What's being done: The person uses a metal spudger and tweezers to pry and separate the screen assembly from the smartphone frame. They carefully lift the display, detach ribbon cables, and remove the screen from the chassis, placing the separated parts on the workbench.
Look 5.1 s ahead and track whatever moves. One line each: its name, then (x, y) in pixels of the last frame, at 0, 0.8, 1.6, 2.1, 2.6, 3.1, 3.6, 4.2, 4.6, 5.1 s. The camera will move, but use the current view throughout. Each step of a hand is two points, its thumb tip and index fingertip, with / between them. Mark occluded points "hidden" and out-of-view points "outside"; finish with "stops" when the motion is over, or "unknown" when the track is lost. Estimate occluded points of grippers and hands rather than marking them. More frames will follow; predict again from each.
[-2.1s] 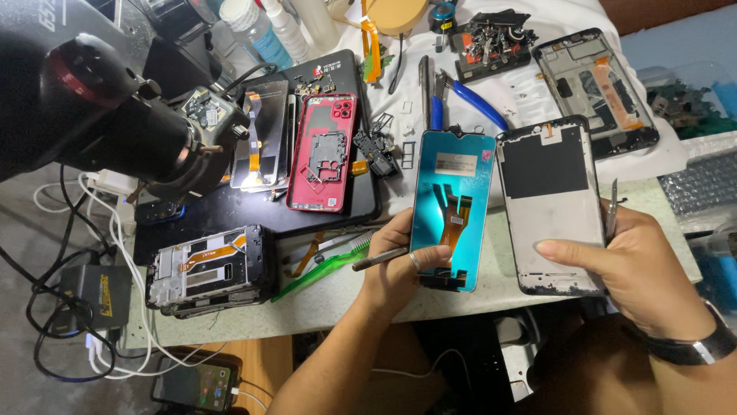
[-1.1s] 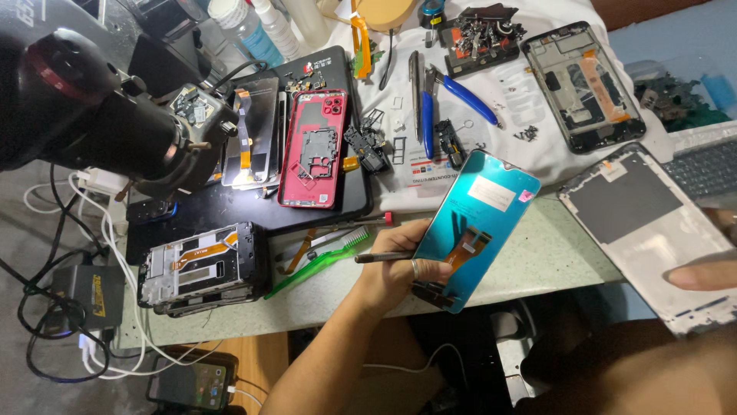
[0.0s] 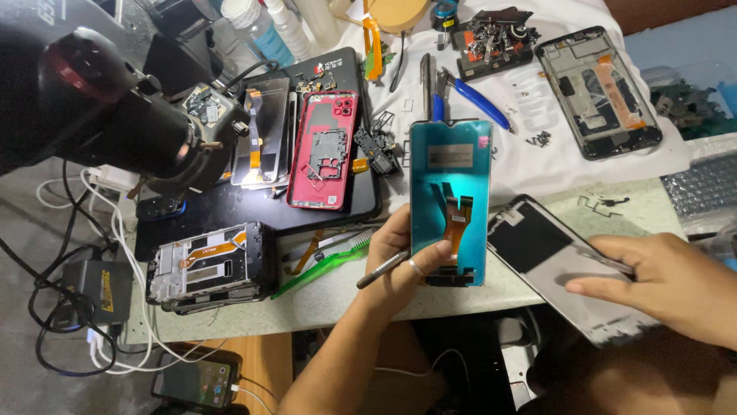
blue-backed phone display with orange ribbon: (449, 203) (457, 209) (450, 198) (419, 184) (460, 201) (529, 179) (515, 188) (506, 226) (513, 205) (415, 233)
phone chassis with silver plate and black patch: (567, 272) (541, 274) (509, 284) stops
dark metal craft knife with ribbed grip: (385, 269) (387, 267) (392, 273) (395, 286) (433, 296) (408, 287) (402, 280) (401, 266) (391, 267) (318, 346)
thin silver metal spudger: (605, 261) (575, 235) (518, 230) (460, 252) (492, 255) (591, 202) (584, 199) (586, 212) (585, 229) (516, 245)
left hand: (446, 248)/(448, 215) (447, 253)/(450, 224) (444, 238)/(444, 224) (429, 240)/(432, 214) (460, 259)/(452, 212) (434, 230)/(431, 217) (448, 239)/(455, 225) (452, 263)/(458, 244) (439, 266)/(444, 225) (351, 300)/(353, 276)
right hand: (574, 287)/(574, 274) (544, 265)/(553, 238) (500, 242)/(509, 229) (453, 256)/(452, 216) (450, 263)/(474, 218) (548, 203)/(559, 223) (540, 205)/(558, 219) (534, 210)/(555, 243) (560, 192)/(577, 237) (508, 204)/(460, 206)

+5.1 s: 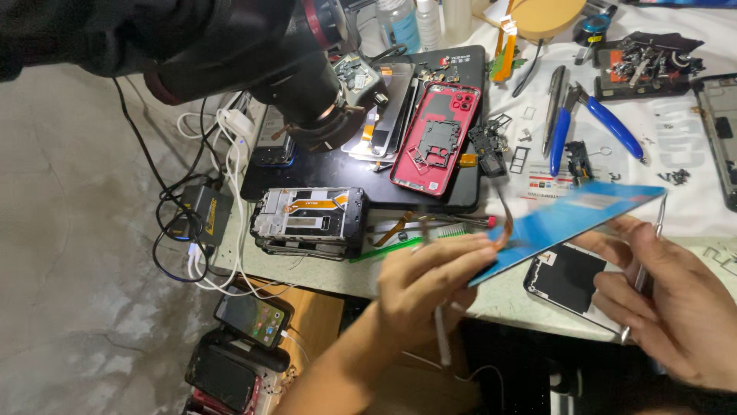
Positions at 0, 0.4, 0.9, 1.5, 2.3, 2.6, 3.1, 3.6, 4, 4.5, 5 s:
blue-backed phone display with orange ribbon: (558, 225) (453, 197) (399, 129) (388, 139) (394, 88) (403, 83) stops
phone chassis with silver plate and black patch: (599, 290) (599, 290) (599, 290) (599, 290) (599, 290) (599, 290) (599, 290) (626, 280) (614, 256) (606, 259) (606, 259)
dark metal craft knife with ribbed grip: (435, 305) (392, 254) (369, 213) (361, 252) (365, 253) (392, 262) (517, 218) (480, 165) (490, 156) (476, 124) (451, 136)
thin silver metal spudger: (645, 267) (542, 244) (458, 129) (434, 106) (424, 66) (473, 113) (561, 199) (661, 295) (674, 249) (632, 220) (547, 112)
left hand: (473, 273)/(487, 250) (426, 247)/(435, 225) (374, 205)/(390, 165) (381, 254)/(395, 220) (389, 267)/(406, 235) (437, 260)/(435, 240) (572, 176)/(565, 174) (501, 143)/(520, 164) (535, 161)/(535, 148) (505, 134)/(502, 140) (489, 134)/(480, 131)
right hand: (650, 223)/(582, 215) (512, 206)/(484, 214) (419, 132)/(420, 136) (413, 134)/(417, 132) (405, 92)/(414, 98) (498, 29)/(498, 75) (676, 287)/(693, 263) (652, 336)/(648, 268) (643, 280)/(650, 232) (631, 222)/(609, 182) (567, 112)/(547, 110)

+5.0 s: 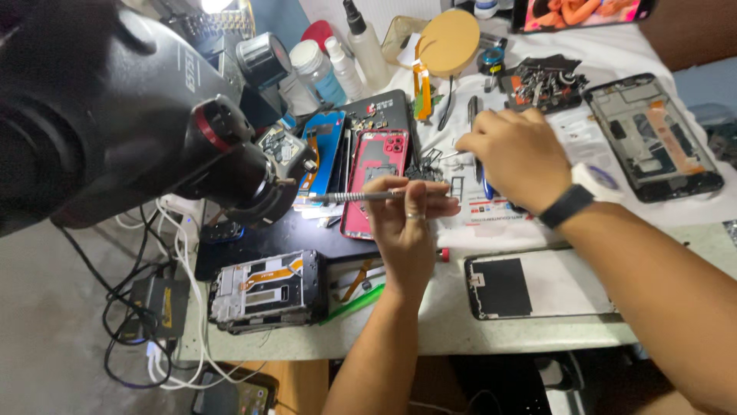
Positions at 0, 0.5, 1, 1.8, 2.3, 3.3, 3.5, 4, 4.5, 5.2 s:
dark metal craft knife with ribbed grip: (378, 196) (422, 161) (466, 142) (460, 159) stops
thin silver metal spudger: (463, 152) (493, 136) (566, 183) (518, 257) (412, 321) (451, 344) (452, 346) (463, 340) (466, 338) (460, 347)
left hand: (414, 186)/(406, 183) (448, 194)/(425, 159) (456, 185)/(453, 145) (501, 298)/(495, 279) (440, 302)/(435, 296) (465, 320)/(464, 311) (467, 318)/(464, 313) (472, 317)/(471, 308) (474, 315)/(471, 305) (472, 322)/(469, 310)
right hand: (480, 150)/(463, 151) (507, 152)/(495, 142) (582, 163)/(564, 158) (528, 261)/(535, 211) (522, 334)/(502, 272) (522, 340)/(484, 283) stops

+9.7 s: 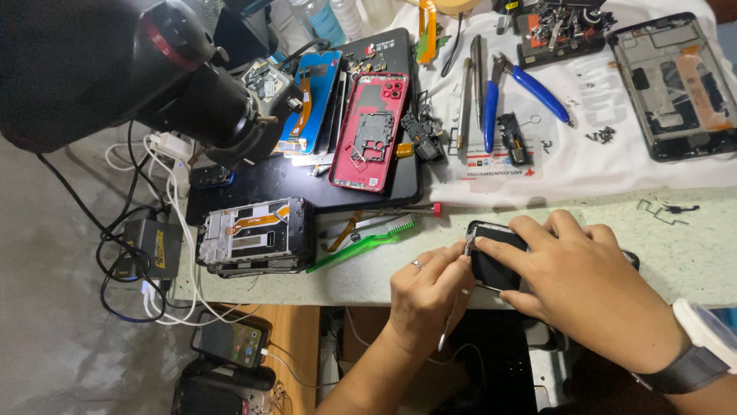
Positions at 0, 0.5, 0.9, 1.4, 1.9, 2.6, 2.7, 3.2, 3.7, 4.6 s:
thin silver metal spudger: (455, 294) (454, 291) (452, 300) (459, 290) (456, 294) (455, 285) (453, 291) (449, 280) (433, 277) (454, 251)
left hand: (467, 276)/(464, 260) (467, 269)/(465, 257) (468, 267)/(464, 262) (469, 268)/(467, 266) (470, 270)/(467, 260) (468, 255)/(463, 261) (470, 257)/(464, 260) (466, 251)/(460, 256) (463, 249)/(456, 244) (485, 246)/(466, 238)
right hand: (510, 302)/(479, 239) (512, 302)/(480, 239) (509, 303)/(479, 238) (512, 304)/(482, 241) (511, 303)/(483, 240) (510, 303)/(481, 239) (508, 302)/(481, 238) (509, 302)/(479, 241) (510, 307)/(482, 245) (660, 97)/(660, 101)

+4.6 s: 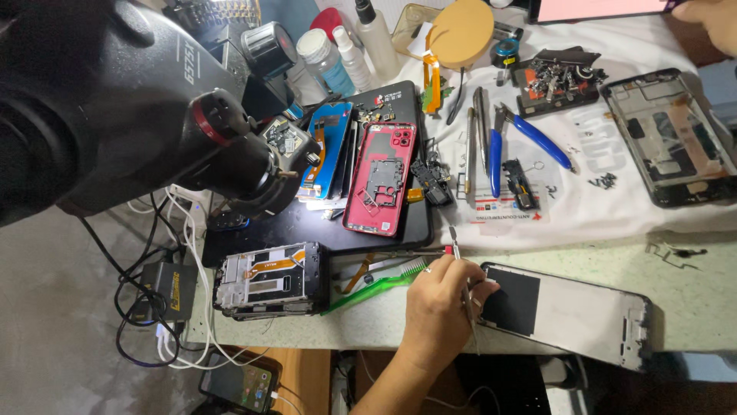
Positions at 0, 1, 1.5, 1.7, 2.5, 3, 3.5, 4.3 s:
phone chassis with silver plate and black patch: (562, 315) (560, 310) (556, 309) (556, 309) (544, 324) (545, 325) (547, 322) (551, 314)
thin silver metal spudger: (465, 288) (465, 289) (429, 294) (433, 304) (451, 352) (453, 351) stops
left hand: (496, 284)/(477, 276) (494, 283)/(476, 278) (463, 274)/(448, 276) (459, 290)/(451, 292) (476, 335)/(463, 338) (476, 335)/(465, 335) (476, 335)/(466, 336) (479, 328)/(468, 327)
right hand: (652, 137)/(652, 140) (639, 174)/(640, 168) (622, 218)/(617, 204) (525, 270)/(520, 250) (489, 285)/(484, 281) (485, 280)/(477, 270) (489, 283)/(482, 259) (633, 237)/(634, 228)

